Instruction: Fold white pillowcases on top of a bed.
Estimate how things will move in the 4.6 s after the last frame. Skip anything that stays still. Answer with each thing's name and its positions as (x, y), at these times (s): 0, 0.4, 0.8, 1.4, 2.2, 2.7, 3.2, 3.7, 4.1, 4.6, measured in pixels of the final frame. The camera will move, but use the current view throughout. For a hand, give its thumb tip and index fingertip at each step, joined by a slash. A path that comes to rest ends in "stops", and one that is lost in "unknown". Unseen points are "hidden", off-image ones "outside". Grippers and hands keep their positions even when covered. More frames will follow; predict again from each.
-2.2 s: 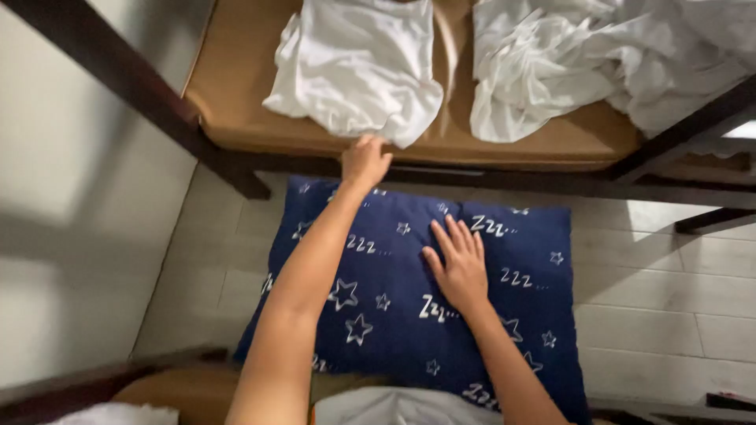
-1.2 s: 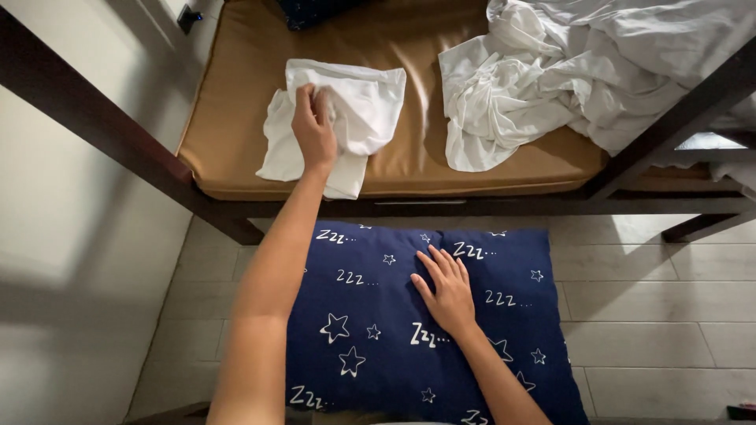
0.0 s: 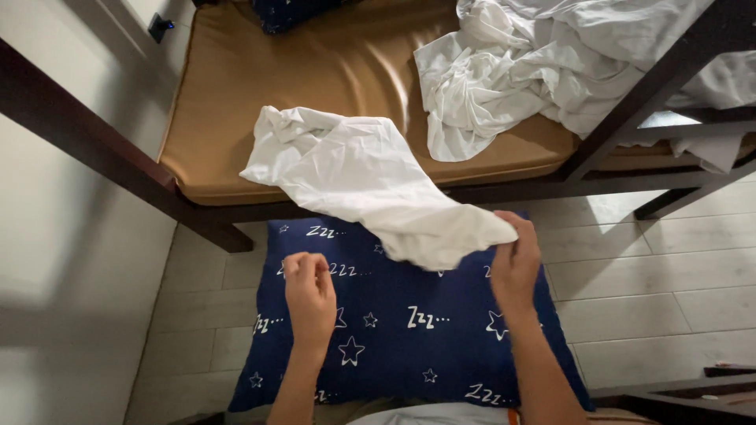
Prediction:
white pillowcase with gathered edge: (384, 195) (389, 198) (395, 196) (447, 221) (410, 207) (413, 225) (431, 227) (424, 249) (425, 246) (405, 231)
crumpled white pillowcase: (278, 144) (278, 144) (279, 137) (271, 119) (276, 134) stops
left hand: (323, 266)/(328, 272) (343, 222)/(334, 216) (303, 158)/(294, 158) (272, 134)/(252, 131) (384, 233)/(372, 223) (304, 223)/(285, 222) (318, 237)/(323, 224) (425, 338)/(407, 301) (420, 295)/(420, 281) (283, 230)/(279, 240)
right hand: (509, 229)/(493, 216) (501, 224)/(489, 213) (520, 246)/(515, 230) (597, 272)/(589, 265) (493, 229)/(486, 211) (537, 230)/(527, 217) (556, 221)/(558, 211) (508, 226)/(498, 218) (498, 253)/(491, 232) (518, 238)/(509, 225)

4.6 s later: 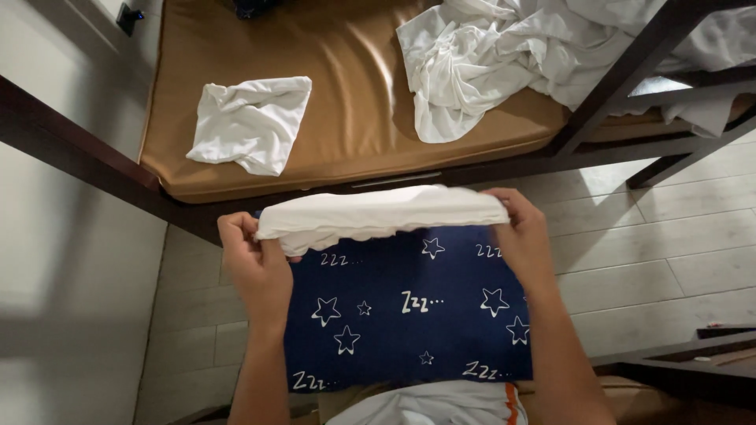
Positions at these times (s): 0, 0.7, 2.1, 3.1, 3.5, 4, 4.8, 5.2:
white pillowcase with gathered edge: (380, 213) (353, 214) (414, 313) (411, 269) (414, 274) (403, 291) (400, 261) (398, 260)
left hand: (264, 220)/(261, 230) (233, 235)/(228, 221) outside (423, 365)/(424, 346) (382, 386)/(346, 386) (279, 420)/(273, 416) (300, 307)/(280, 288) (291, 316)/(290, 308)
right hand: (489, 212)/(480, 201) (465, 212)/(468, 202) (626, 409)/(623, 419) (583, 230)/(563, 230) (583, 209)/(566, 207) (619, 342)/(611, 328) (515, 269)/(515, 237) (524, 288)/(521, 268)

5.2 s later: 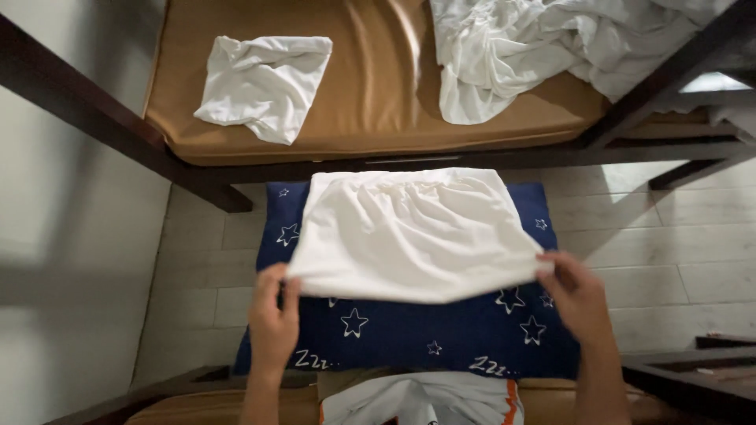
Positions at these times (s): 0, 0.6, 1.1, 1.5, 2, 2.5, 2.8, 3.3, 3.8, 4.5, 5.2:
white pillowcase with gathered edge: (411, 236) (421, 278) (425, 267) (423, 272) (421, 276) (418, 281) (419, 258) (412, 251) (412, 247) (443, 110) (427, 222)
left hand: (295, 282)/(294, 273) (289, 357)/(296, 339) (398, 288)/(397, 250) (340, 275)/(337, 264) (307, 268)/(307, 260) (286, 285)/(277, 275) (292, 173)/(287, 170) (329, 178)/(323, 177) (327, 181)/(325, 177) (237, 36)/(212, 3) (313, 286)/(327, 277)
right hand: (538, 278)/(538, 258) (576, 363)/(570, 357) (498, 246)/(497, 215) (475, 254)/(464, 232) (522, 260)/(504, 244) (527, 283)/(530, 267) (525, 180)/(530, 172) (478, 182)/(481, 173) (485, 176)/(485, 171) (669, 41)/(702, 8) (547, 298)/(534, 287)

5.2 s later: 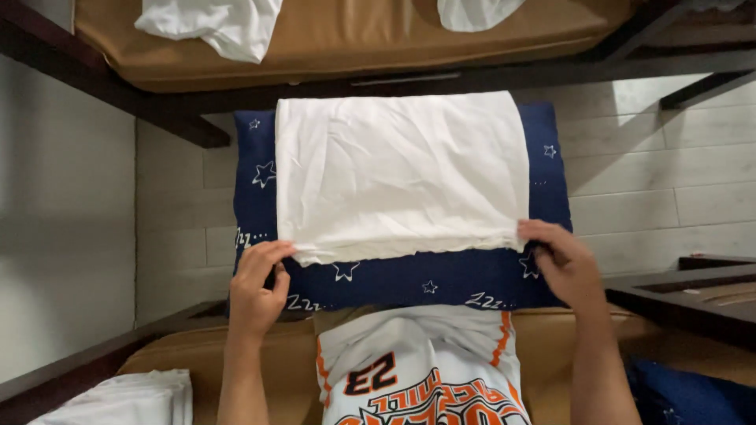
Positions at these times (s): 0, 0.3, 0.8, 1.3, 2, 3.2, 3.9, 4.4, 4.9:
white pillowcase with gathered edge: (402, 177) (399, 182) (405, 185) (404, 181) (392, 176) (389, 171) (393, 173) (406, 89) (414, 163)
left hand: (282, 260)/(296, 249) (278, 255)/(284, 248) (280, 277)/(280, 267) (290, 281)/(292, 272) (277, 115)/(271, 122) (276, 125)/(270, 133) (289, 111)/(285, 119) (190, 7)/outside (232, 266)/(223, 271)
right hand: (532, 246)/(520, 236) (531, 236)/(528, 229) (555, 264)/(549, 253) (542, 267)/(534, 260) (486, 91)/(483, 107) (481, 81)/(477, 87) (477, 85)/(477, 92) outside (611, 201)/(603, 183)

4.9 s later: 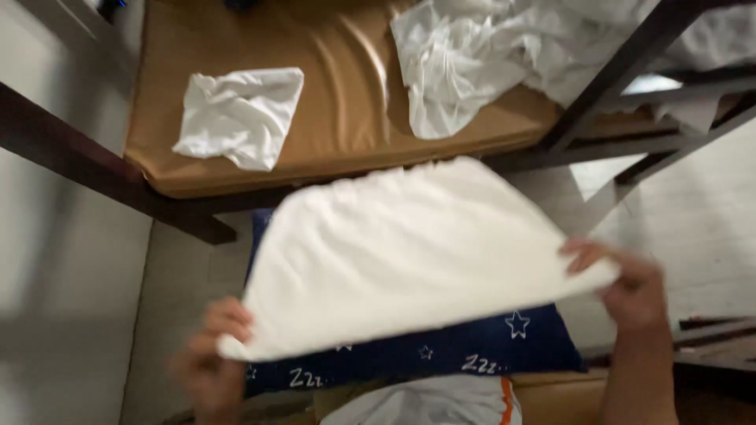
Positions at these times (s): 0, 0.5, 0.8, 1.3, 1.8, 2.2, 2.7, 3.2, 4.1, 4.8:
white pillowcase with gathered edge: (408, 257) (412, 273) (402, 253) (393, 246) (395, 246) (391, 248) (391, 248) (391, 248) (410, 263) (415, 266)
left hand: (249, 347)/(241, 351) (295, 369)/(285, 364) (270, 313)/(264, 304) (293, 254)/(274, 231) (295, 250)/(285, 231) (335, 240)/(323, 213) (352, 252)/(338, 226) (329, 311)/(326, 276) (307, 254)/(290, 238) (355, 320)/(342, 294)
right hand: (590, 288)/(580, 271) (566, 342)/(564, 330) (574, 278)/(575, 267) (500, 215)/(502, 197) (495, 222)/(495, 208) (460, 212)/(466, 192) (453, 236)/(454, 212) (505, 294)/(483, 257) (507, 237)/(512, 214) (519, 297)/(504, 273)

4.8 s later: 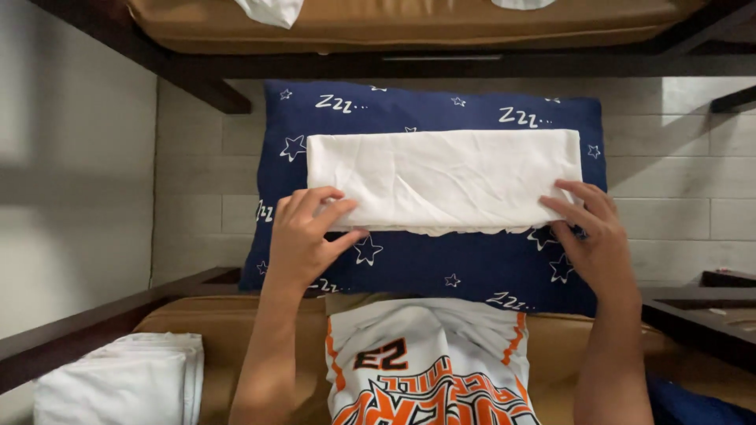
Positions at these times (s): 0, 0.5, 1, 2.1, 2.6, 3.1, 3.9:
white pillowcase with gathered edge: (443, 181) (439, 189) (442, 183) (436, 177) (436, 177) (436, 177) (437, 167)
left hand: (366, 234)/(354, 204) (309, 221)/(318, 212) (309, 227)/(315, 219) (364, 186)/(337, 151) (434, 184)/(433, 145) (326, 180)/(298, 152) (468, 226)/(445, 166)
right hand: (552, 227)/(543, 198) (570, 224)/(562, 207) (581, 232)/(574, 217) (527, 173)/(549, 144) (436, 176)/(439, 140) (526, 175)/(570, 158) (525, 198)/(518, 179)

